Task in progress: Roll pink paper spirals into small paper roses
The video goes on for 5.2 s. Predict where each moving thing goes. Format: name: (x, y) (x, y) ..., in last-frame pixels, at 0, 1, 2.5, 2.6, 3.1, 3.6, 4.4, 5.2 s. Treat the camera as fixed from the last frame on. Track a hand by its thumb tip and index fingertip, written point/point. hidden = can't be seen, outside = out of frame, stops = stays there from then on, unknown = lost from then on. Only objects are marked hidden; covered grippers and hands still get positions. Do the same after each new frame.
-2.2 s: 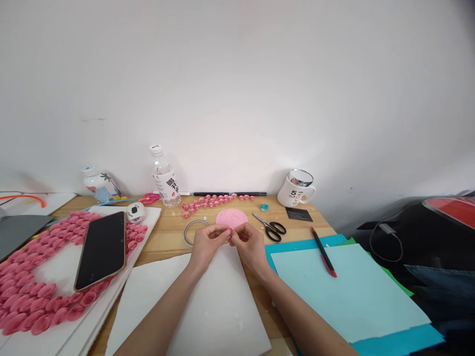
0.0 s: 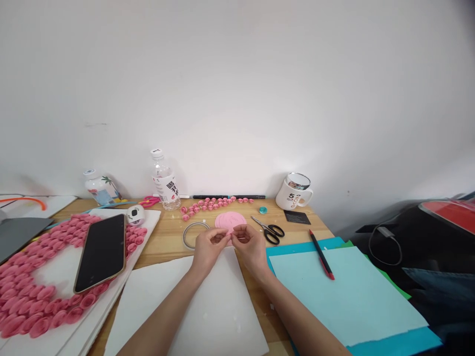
small rolled pink paper rose: (230, 235) (203, 221) (192, 214) (192, 211) (188, 212) (192, 211) (193, 212) (207, 221)
black-handled scissors: (268, 231) (268, 231) (257, 224) (252, 220) (225, 243) (226, 244) (251, 228) (259, 237)
thin roll of white tape: (195, 235) (202, 240) (190, 238) (190, 238) (187, 239) (189, 239) (191, 242) (205, 241)
left hand: (232, 236)/(232, 234) (206, 222)/(208, 220) (196, 217)/(194, 214) (194, 217)/(192, 213) (189, 216)/(188, 209) (193, 217)/(191, 211) (195, 219)/(196, 212) (207, 230)/(213, 231)
right hand: (232, 235)/(234, 232) (216, 249)/(201, 242) (262, 230)/(256, 217) (253, 227)/(251, 213) (221, 253)/(219, 237) (220, 252)/(215, 234) (245, 234)/(242, 224) (263, 232)/(255, 229)

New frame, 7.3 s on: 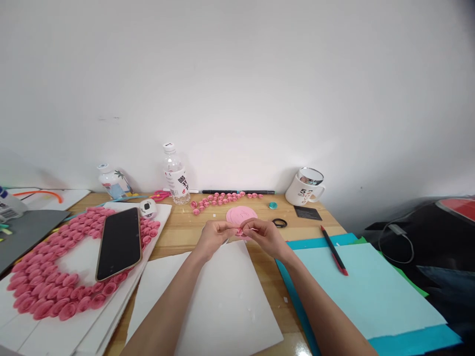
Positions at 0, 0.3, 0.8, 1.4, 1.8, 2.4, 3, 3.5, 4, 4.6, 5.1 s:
right hand: (244, 231)/(244, 237) (243, 232)/(242, 237) (245, 228)/(242, 228) (244, 226)/(246, 228) (244, 228)/(242, 232) (243, 231)/(240, 232) (241, 233)/(240, 237) (240, 236)/(239, 240) (240, 239)/(239, 241) (240, 240)/(239, 243) (242, 233)/(242, 240)

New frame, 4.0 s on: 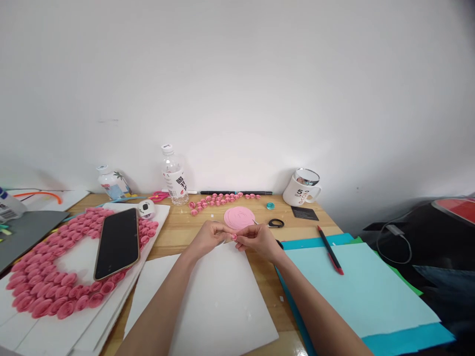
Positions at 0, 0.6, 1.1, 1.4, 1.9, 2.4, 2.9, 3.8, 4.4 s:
small rolled pink paper rose: (235, 236) (235, 238) (235, 237) (224, 219) (234, 227) stops
left hand: (235, 236)/(238, 237) (235, 238)/(238, 238) (234, 237)/(237, 237) (222, 221)/(225, 218) (231, 226)/(234, 225) (235, 230)/(239, 230) (237, 229)/(239, 228) (239, 230)/(238, 226) (240, 230)/(241, 228)
right hand: (236, 239)/(235, 240) (236, 239)/(236, 243) (238, 233)/(239, 239) (244, 232)/(250, 239) (243, 229)/(239, 230) (243, 228)/(239, 232) (242, 227)/(240, 230) (239, 229)/(236, 226) (237, 229)/(237, 228)

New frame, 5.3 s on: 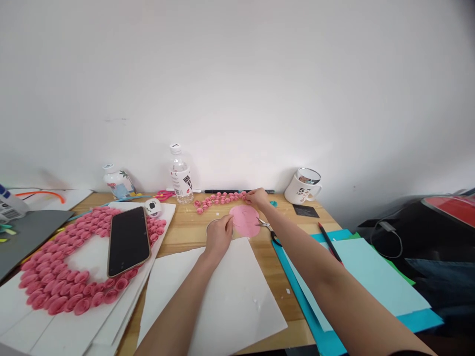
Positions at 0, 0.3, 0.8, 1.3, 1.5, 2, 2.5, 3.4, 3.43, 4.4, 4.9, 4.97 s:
small rolled pink paper rose: (246, 196) (244, 195) (244, 193) (245, 195) (244, 193) (244, 193) (244, 193) (245, 193) (244, 193) (240, 204) (237, 213) (237, 212)

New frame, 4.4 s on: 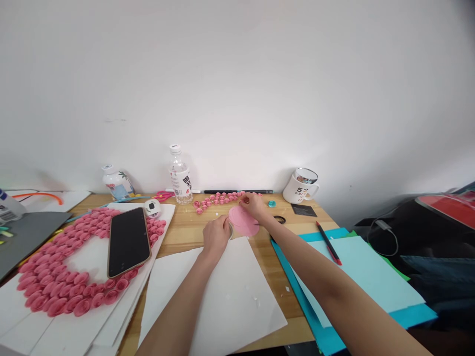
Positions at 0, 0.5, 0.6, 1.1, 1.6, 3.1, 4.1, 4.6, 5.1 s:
small rolled pink paper rose: (240, 204) (236, 212) (237, 212) (236, 211) (233, 213) (230, 214) (227, 213) (228, 215) hidden
black smartphone: (128, 241) (128, 241) (128, 241) (128, 241) (128, 241) (128, 241) (111, 202) (121, 242) (126, 242)
left hand: (227, 221)/(232, 221) (239, 216)/(239, 212) (239, 215)/(239, 212) (237, 214)/(237, 211) (234, 214)/(233, 213) (232, 213)/(234, 216) stops

